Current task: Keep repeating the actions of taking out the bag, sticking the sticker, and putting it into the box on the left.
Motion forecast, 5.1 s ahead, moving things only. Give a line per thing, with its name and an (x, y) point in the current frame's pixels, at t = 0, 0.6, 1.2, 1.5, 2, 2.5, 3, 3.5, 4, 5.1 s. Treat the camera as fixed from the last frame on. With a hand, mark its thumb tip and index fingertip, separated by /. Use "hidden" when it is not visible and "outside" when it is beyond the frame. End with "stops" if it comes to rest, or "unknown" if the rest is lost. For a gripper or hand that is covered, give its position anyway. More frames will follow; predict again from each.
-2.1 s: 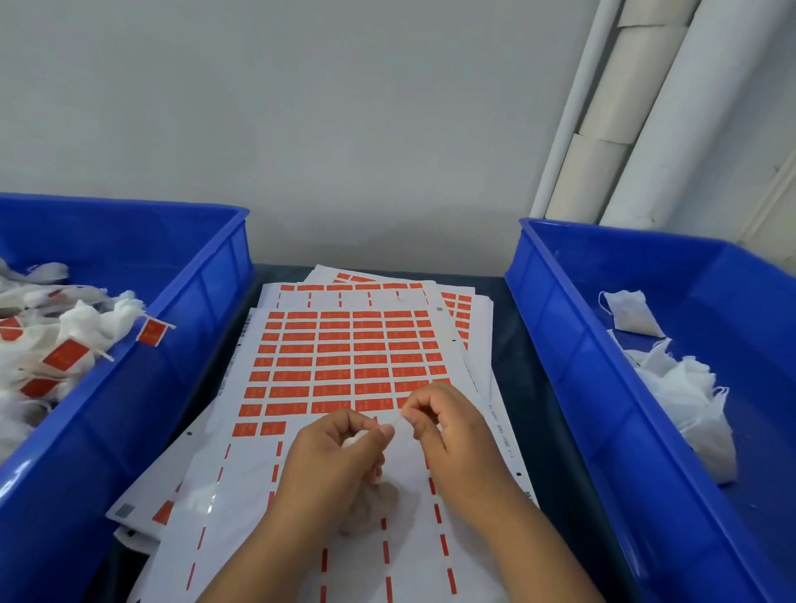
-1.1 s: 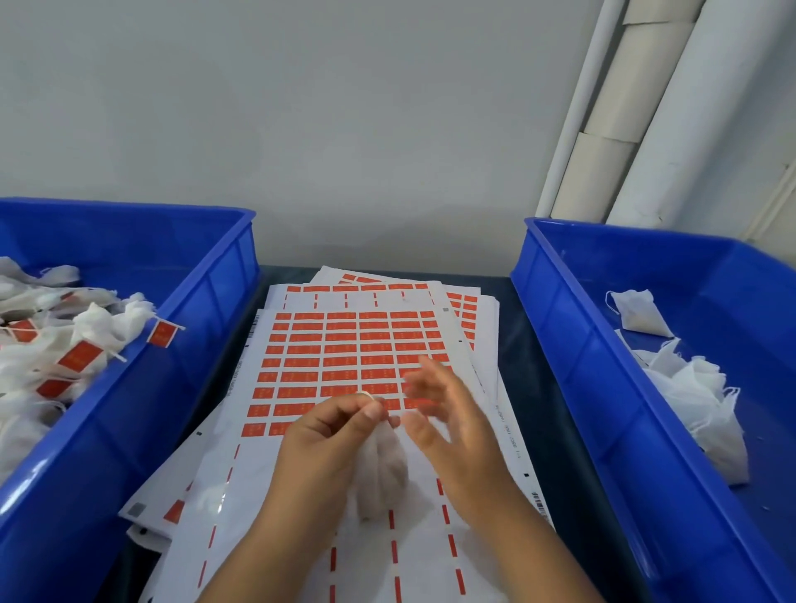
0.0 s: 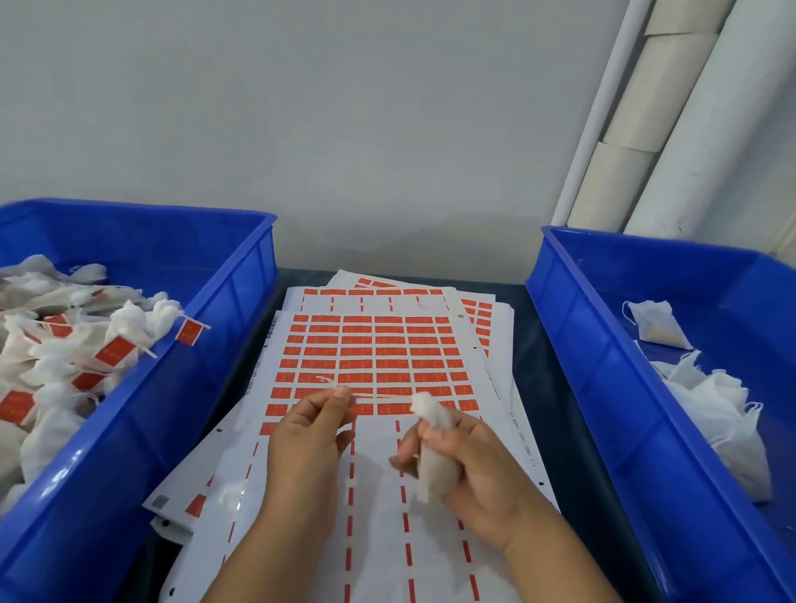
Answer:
white drawstring pouch: (435, 454) (417, 478) (406, 456) (410, 452) (406, 460) (419, 458) (431, 475) (429, 470) (434, 467) (427, 508)
left hand: (338, 380)/(348, 386) (408, 415)/(415, 420) (386, 409)/(395, 418) (390, 424)/(400, 429) (385, 422)/(396, 431) (405, 448)/(407, 396) (403, 423)/(402, 423) (413, 432)/(409, 421) (394, 416)/(397, 422) (383, 398)/(385, 399)
right hand: (404, 435)/(395, 433) (392, 458)/(381, 451) (388, 435)/(389, 442) (390, 436)/(397, 432) (379, 441)/(383, 441) (400, 422)/(401, 420) (406, 428)/(398, 432) (408, 428)/(400, 418) (404, 425)/(401, 419) (408, 426)/(382, 434)

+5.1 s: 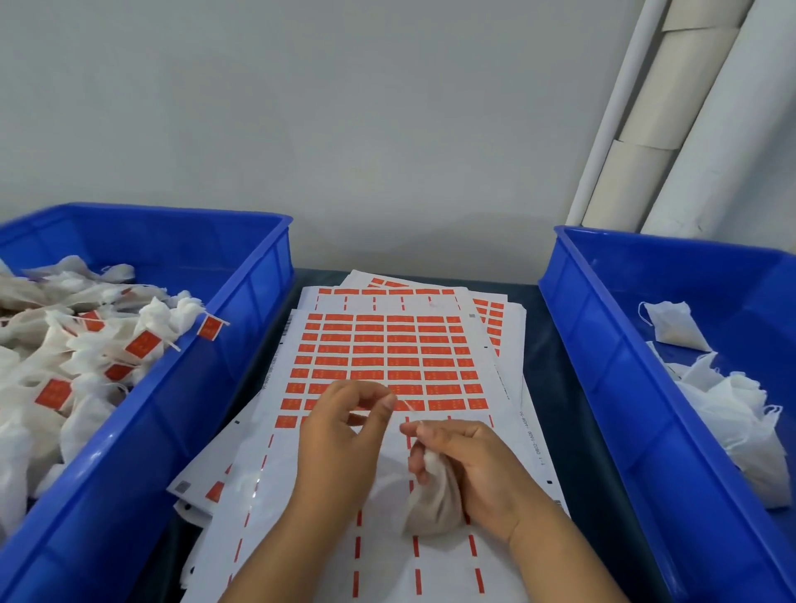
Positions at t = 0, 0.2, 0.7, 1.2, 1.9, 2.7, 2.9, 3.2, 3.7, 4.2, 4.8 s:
red label sticker: (289, 421) (289, 421) (289, 421) (289, 421) (298, 438) (246, 422) (254, 396) (406, 388) (421, 412) (429, 433) (437, 435)
white sheet of red stickers: (382, 428) (382, 428) (382, 428) (382, 428) (378, 431) (378, 426) (365, 426) stops
left hand: (392, 393)/(393, 393) (332, 375)/(332, 358) (332, 435)/(310, 388) (326, 431)/(312, 397) (325, 424)/(315, 410) (269, 397)/(271, 385) (275, 366)/(270, 356) (388, 363)/(392, 372) (400, 399)/(422, 411) (417, 403)/(431, 418) (438, 408)/(450, 411)
right hand: (416, 420)/(391, 427) (419, 426)/(398, 422) (413, 431)/(395, 419) (415, 429)/(398, 423) (416, 431)/(397, 427) (441, 408)/(413, 400) (432, 414)/(415, 414) (428, 422)/(429, 409) (441, 414)/(438, 410) (449, 406)/(443, 394) (454, 397)/(448, 399)

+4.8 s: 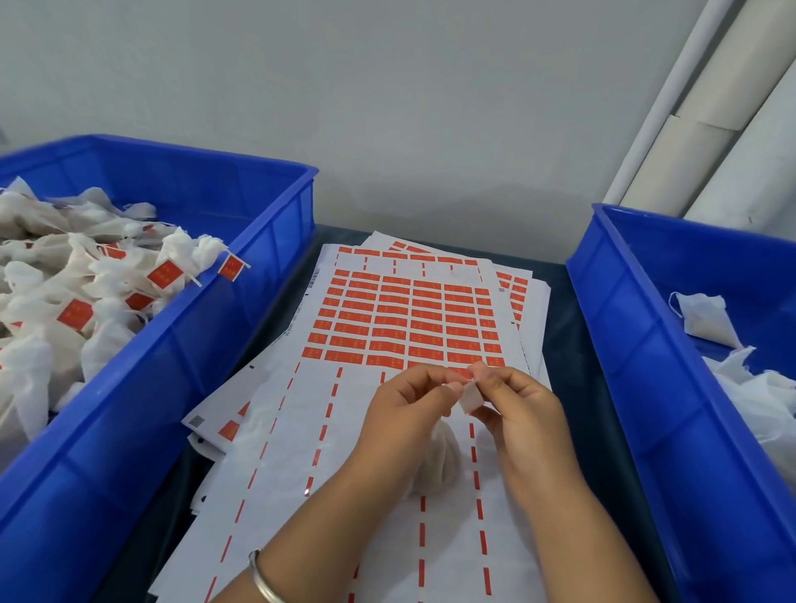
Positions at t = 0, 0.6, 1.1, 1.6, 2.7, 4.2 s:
white drawstring pouch: (438, 463) (445, 459) (438, 457) (436, 459) (253, 251) hidden
red label sticker: (466, 390) (462, 390) (455, 381) (454, 377) (220, 201) hidden
left hand: (456, 372)/(470, 375) (476, 394)/(470, 382) (447, 366)/(450, 370) (447, 366)/(451, 374) (226, 189)/(239, 176) (456, 450)/(445, 407)
right hand: (474, 363)/(467, 365) (467, 373)/(460, 352) (453, 385)/(459, 350) (453, 375)/(471, 350) (441, 392)/(433, 363) outside

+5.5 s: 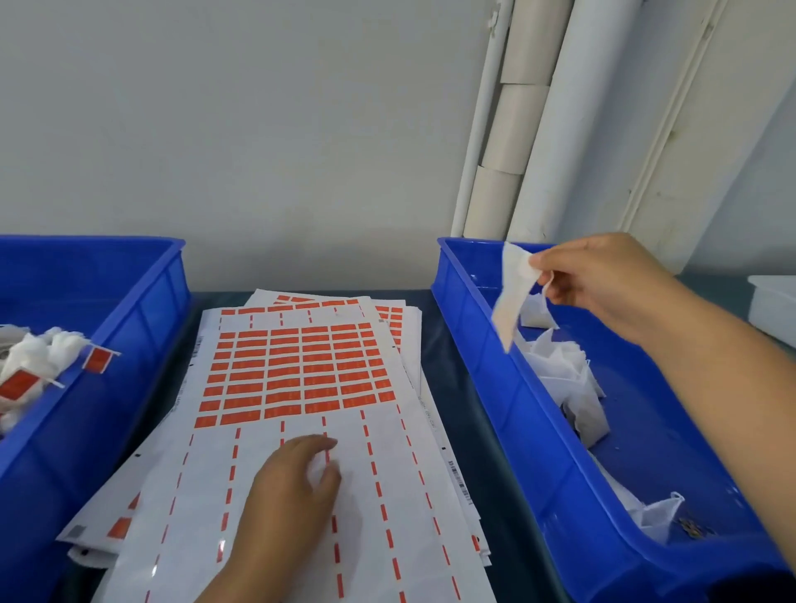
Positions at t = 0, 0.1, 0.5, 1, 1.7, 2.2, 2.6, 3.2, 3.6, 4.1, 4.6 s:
white drawstring pouch: (514, 295) (449, 304) (316, 382) (321, 386) (319, 400) (331, 389) (329, 448) (316, 459) (366, 405) (326, 453) (320, 440)
left hand: (342, 452)/(337, 424) (346, 426)/(343, 402) (329, 403)/(316, 397) (327, 415)/(327, 403) (322, 426)/(332, 417) (313, 412)/(324, 410) (277, 402)/(279, 391) (215, 379)/(218, 369) (321, 439)/(327, 435) (308, 409)/(315, 412) (294, 402)/(302, 407)
right hand: (530, 261)/(529, 273) (472, 273)/(475, 282) (322, 371)/(327, 369) (329, 394)/(318, 391) (314, 404)/(306, 405) (314, 410)/(311, 395) (313, 411)/(323, 402) (284, 460)/(285, 467) (337, 390)/(330, 389) (307, 452)/(297, 453) (295, 436)/(299, 436)

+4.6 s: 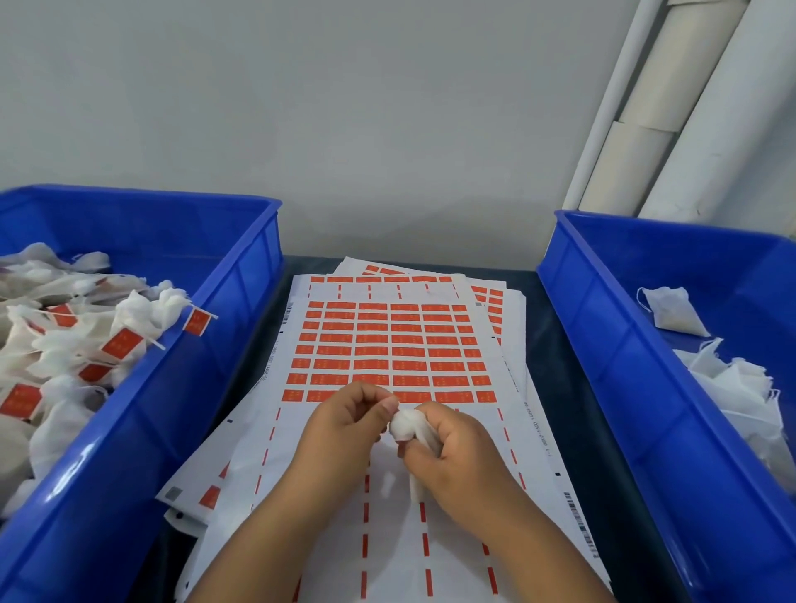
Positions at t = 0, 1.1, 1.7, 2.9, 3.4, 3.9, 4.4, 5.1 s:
white drawstring pouch: (417, 441) (439, 435) (438, 446) (406, 467) (564, 452) (550, 452) (533, 460) (551, 489)
left hand: (389, 391)/(399, 399) (421, 417)/(427, 419) (428, 424)/(423, 405) (398, 412)/(395, 390) (506, 392)/(480, 354) (508, 411)/(473, 374) (495, 410)/(470, 375) (501, 415)/(482, 375)
right hand: (389, 432)/(395, 434) (421, 390)/(411, 393) (421, 409)/(411, 402) (415, 409)/(399, 428) (565, 363)/(567, 375) (553, 365)/(553, 381) (523, 385)/(518, 386) (501, 401)/(502, 375)

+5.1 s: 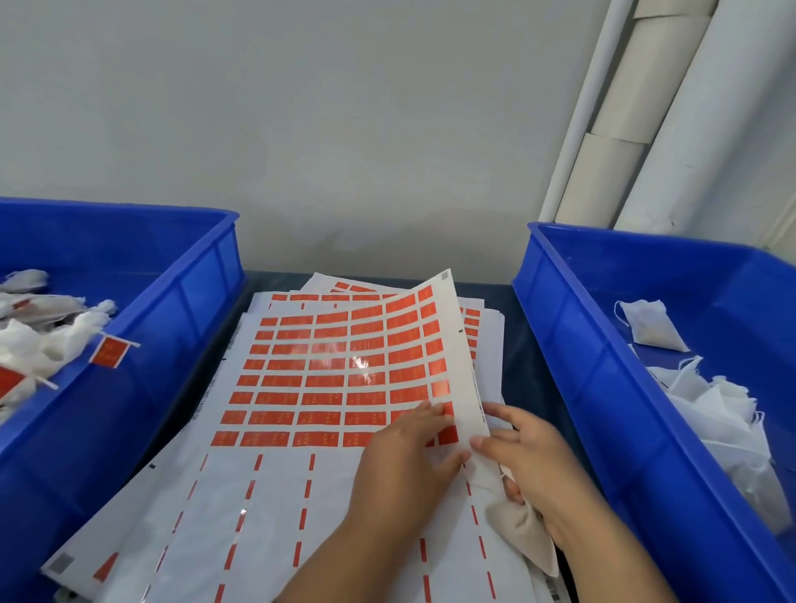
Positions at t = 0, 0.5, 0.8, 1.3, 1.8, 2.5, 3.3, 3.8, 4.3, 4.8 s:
white drawstring pouch: (524, 532) (520, 533) (520, 536) (521, 535) (520, 535) (529, 535) (524, 536) (453, 520) stops
red label sticker: (444, 435) (448, 441) (449, 437) (449, 439) (442, 437) (419, 420) (407, 399) (475, 413) (485, 423) (497, 439)
left hand: (469, 447)/(450, 401) (465, 444)/(449, 409) (455, 438)/(448, 412) (466, 444)/(451, 415) (448, 426)/(449, 418) (404, 396)/(412, 408) (395, 380)/(404, 392) (453, 397)/(481, 417) (458, 403)/(478, 417) (492, 434)/(493, 430)
right hand: (470, 431)/(471, 400) (462, 431)/(469, 417) (464, 431)/(462, 429) (467, 433)/(466, 431) (465, 431)/(463, 431) (501, 451)/(494, 428) (484, 432)/(487, 440) (482, 415)/(486, 423) (498, 403)/(497, 409) (500, 402)/(494, 409)

